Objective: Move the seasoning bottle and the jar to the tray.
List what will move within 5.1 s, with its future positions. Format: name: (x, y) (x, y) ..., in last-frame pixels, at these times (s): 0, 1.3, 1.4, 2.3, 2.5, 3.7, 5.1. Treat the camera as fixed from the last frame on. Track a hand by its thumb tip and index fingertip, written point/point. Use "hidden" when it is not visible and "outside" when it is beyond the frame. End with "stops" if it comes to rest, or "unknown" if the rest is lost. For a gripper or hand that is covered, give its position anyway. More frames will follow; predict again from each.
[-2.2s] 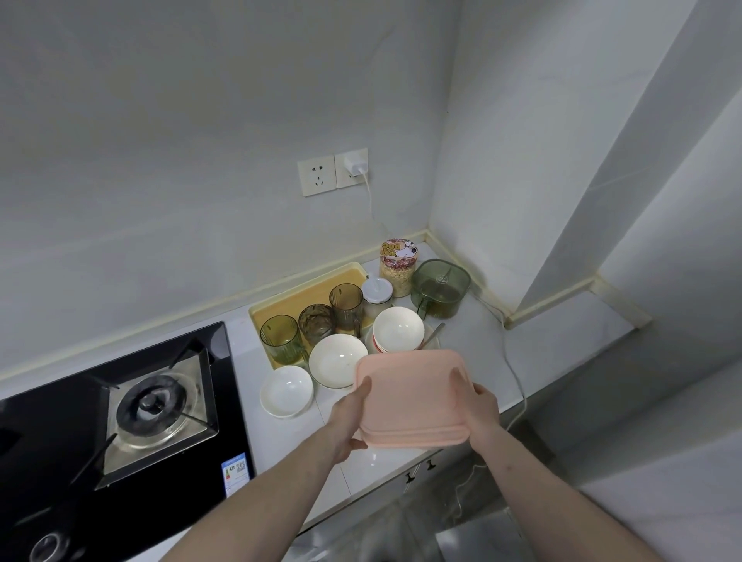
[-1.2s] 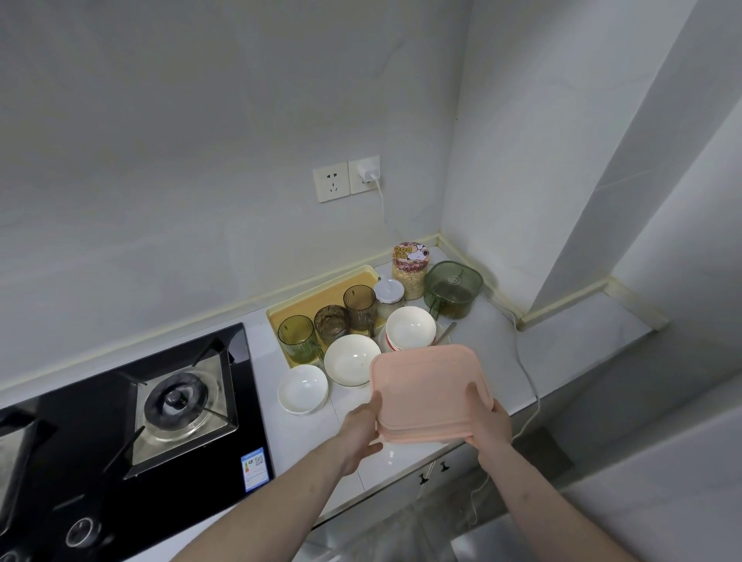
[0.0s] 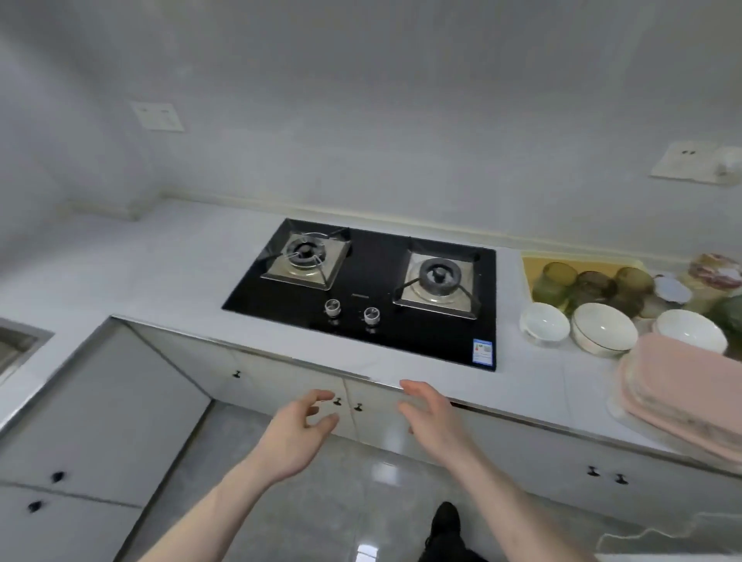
green-capped seasoning bottle: hidden outside outside outside outside outside (126, 423)
white-lidded glass jar with handle: hidden outside outside outside outside outside (256, 452)
left hand: (335, 415)/(335, 397) outside outside outside outside outside (134, 443)/(145, 407)
right hand: (399, 403)/(397, 382) outside outside outside outside outside (220, 516)/(211, 519)

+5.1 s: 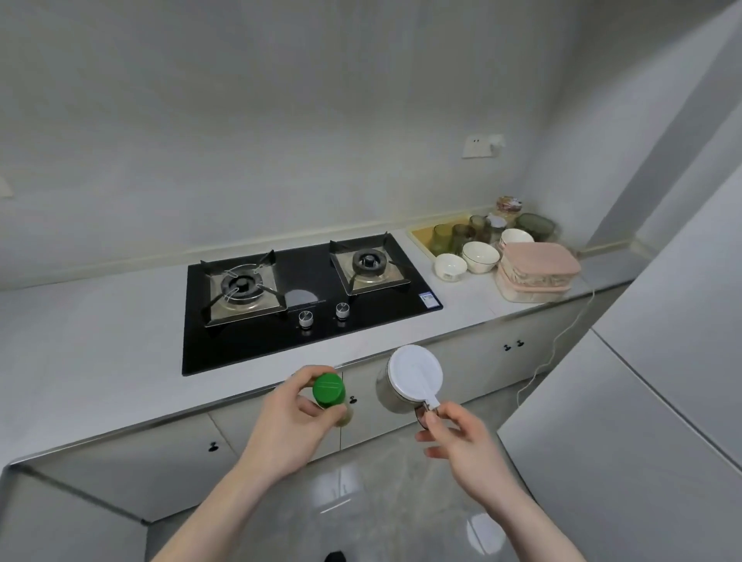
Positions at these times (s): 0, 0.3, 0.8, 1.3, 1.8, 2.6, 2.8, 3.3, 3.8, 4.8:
green-capped seasoning bottle: (332, 396) (356, 343) (431, 296) (473, 248) (443, 207) (432, 204) (431, 209) (432, 216) stops
white-lidded glass jar with handle: (410, 379) (430, 346) (486, 309) (528, 245) (513, 203) (498, 180) (499, 179) (514, 168) (483, 171) (456, 201)
left hand: (344, 409)/(338, 378) (366, 357)/(365, 332) (439, 305)/(439, 285) (478, 257)/(475, 240) (448, 215)/(444, 203) (434, 210)/(430, 203) (436, 215)/(430, 209) (435, 218)/(431, 216) (440, 198)/(430, 195) (439, 195)/(440, 187)
right hand: (429, 417)/(423, 425) (442, 379)/(437, 388) (495, 335)/(492, 339) (536, 267)/(536, 272) (519, 223)/(518, 226) (500, 197)/(499, 203) (504, 195)/(502, 200) (516, 187)/(516, 188) (482, 187)/(480, 191) (463, 214)/(463, 216)

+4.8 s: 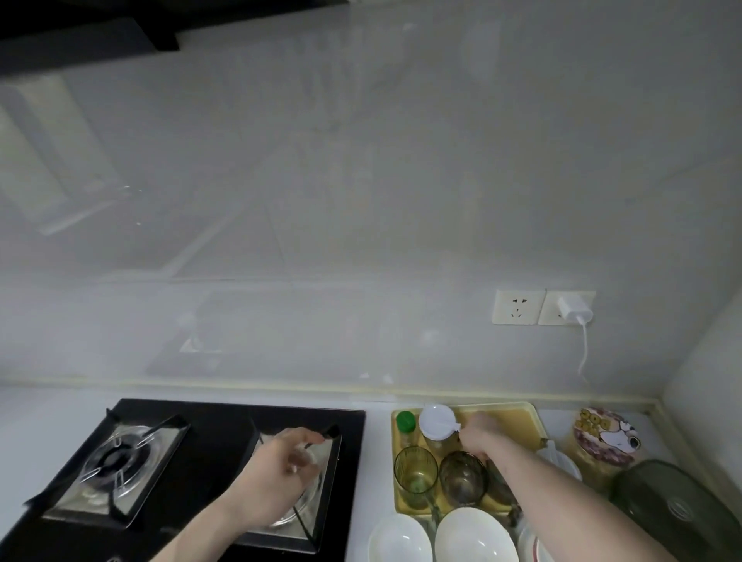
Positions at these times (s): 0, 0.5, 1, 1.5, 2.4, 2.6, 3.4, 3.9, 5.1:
left hand: (315, 466)/(325, 446) (246, 505)/(258, 481) outside unknown
right hand: (472, 437)/(470, 443) (467, 444)/(465, 431) outside outside unknown

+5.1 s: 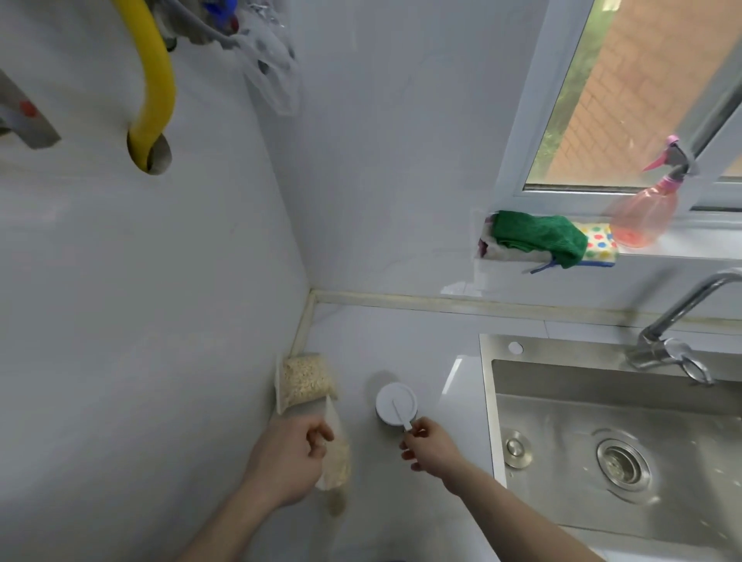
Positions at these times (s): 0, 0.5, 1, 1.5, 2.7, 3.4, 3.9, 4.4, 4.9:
white-lidded glass jar with handle: (397, 407) (500, 467) outside hidden hidden hidden hidden hidden hidden
clear bag of pale yellow ingredients: (333, 458) (425, 456) outside hidden hidden hidden hidden hidden hidden
left hand: (321, 445)/(330, 442) (422, 443)/(441, 435) outside unknown
right hand: (410, 436)/(408, 437) (522, 512)/(529, 521) outside unknown

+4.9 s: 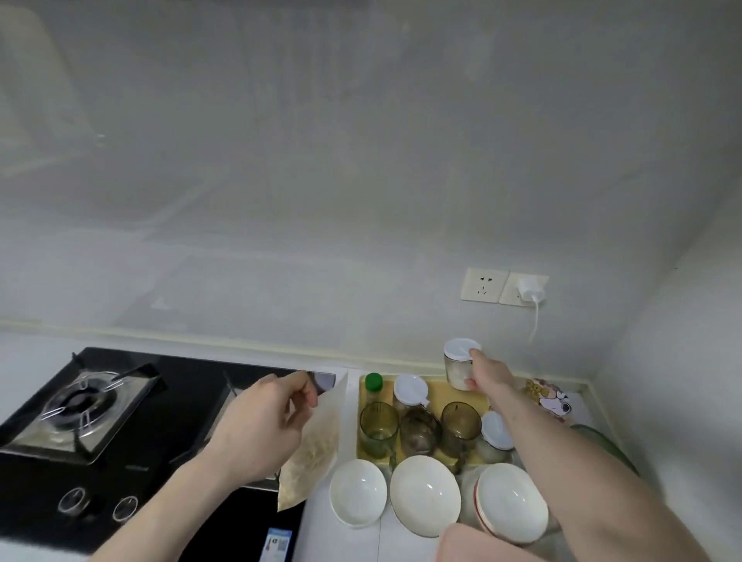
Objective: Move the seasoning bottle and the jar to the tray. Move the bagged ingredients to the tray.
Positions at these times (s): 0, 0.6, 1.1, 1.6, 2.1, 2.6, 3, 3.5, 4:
white-lidded glass jar with handle: (461, 363) (440, 375) (447, 383) (458, 387) (462, 390) (462, 390) (462, 390) hidden hidden
clear bag of pale yellow ingredients: (311, 452) (323, 445) (342, 459) (369, 490) (404, 535) (393, 532) (373, 544) hidden hidden
left hand: (305, 410)/(311, 408) (306, 426)/(311, 422) (320, 442)/(327, 440) (355, 472)/(367, 464) (391, 501)/(402, 496) (378, 505)/(391, 480) (262, 501)/(270, 463) outside unknown
right hand: (475, 350)/(471, 369) (452, 361)/(451, 390) (463, 378)/(460, 391) (480, 385)/(479, 385) (490, 411)/(492, 392) (429, 400)/(428, 377) (327, 439)/(316, 413) outside unknown

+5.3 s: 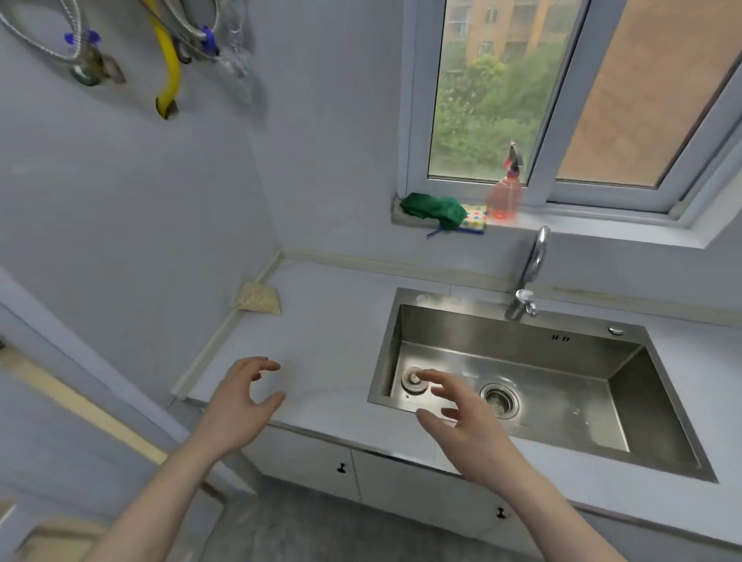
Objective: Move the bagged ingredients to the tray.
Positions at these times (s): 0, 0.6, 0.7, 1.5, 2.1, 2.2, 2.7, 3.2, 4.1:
clear bag of beige flakes: (257, 298) (257, 298) (256, 301) (273, 301) (437, 407) (475, 471) outside hidden hidden
left hand: (282, 397)/(281, 371) (255, 312)/(243, 302) (257, 298)/(239, 298) (269, 286)/(264, 291) (428, 377)/(423, 375) (482, 446)/(477, 446) outside unknown
right hand: (422, 413)/(415, 377) (376, 317)/(372, 296) (374, 312)/(371, 291) (350, 317)/(355, 297) (480, 548)/(500, 518) outside unknown

